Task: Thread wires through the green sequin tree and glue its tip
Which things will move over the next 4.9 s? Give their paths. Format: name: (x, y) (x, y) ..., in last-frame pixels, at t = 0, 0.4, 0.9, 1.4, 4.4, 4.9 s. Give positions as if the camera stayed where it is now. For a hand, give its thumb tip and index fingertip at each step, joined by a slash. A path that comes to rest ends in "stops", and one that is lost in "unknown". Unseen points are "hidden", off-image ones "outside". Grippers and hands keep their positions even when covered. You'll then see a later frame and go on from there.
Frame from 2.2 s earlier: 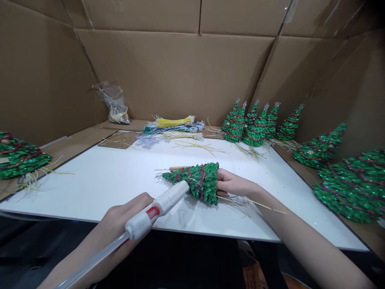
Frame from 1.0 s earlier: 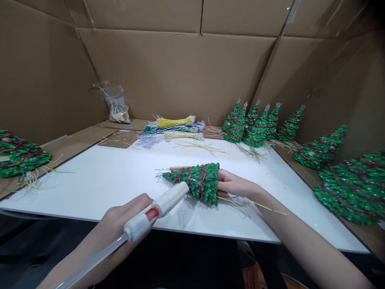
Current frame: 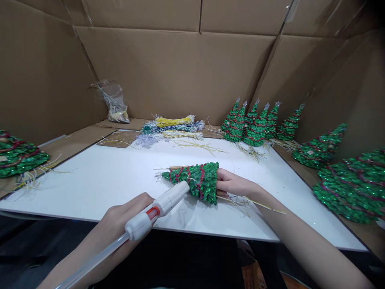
white hot glue gun: (155, 212) (156, 213) (155, 211) (154, 212) (104, 178) (104, 178)

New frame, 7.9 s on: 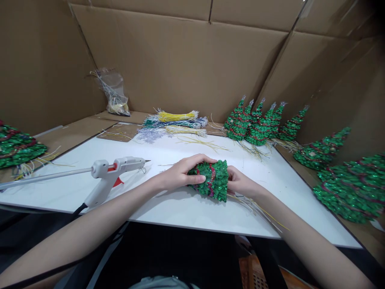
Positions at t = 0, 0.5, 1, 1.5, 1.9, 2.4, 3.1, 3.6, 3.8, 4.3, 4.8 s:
right hand: (213, 186)/(217, 187) (213, 187)/(219, 188) (214, 186)/(219, 188) (217, 185)/(226, 190) (226, 180)/(225, 187) stops

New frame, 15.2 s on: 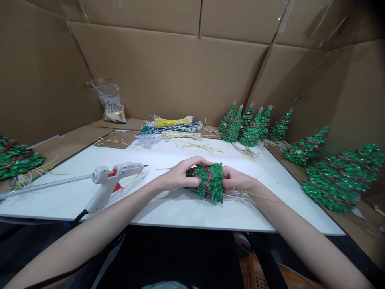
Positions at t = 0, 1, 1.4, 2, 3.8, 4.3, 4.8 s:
white hot glue gun: (111, 178) (111, 178) (111, 178) (111, 178) (119, 180) (159, 207) (173, 208)
left hand: (199, 182)/(211, 166) (199, 180)/(214, 167) (201, 180)/(213, 166) (203, 181)/(213, 167) (127, 190)/(126, 186) (161, 212)/(162, 209) (168, 212)/(170, 213)
right hand: (223, 185)/(219, 190) (219, 185)/(224, 188) (215, 186)/(227, 190) stops

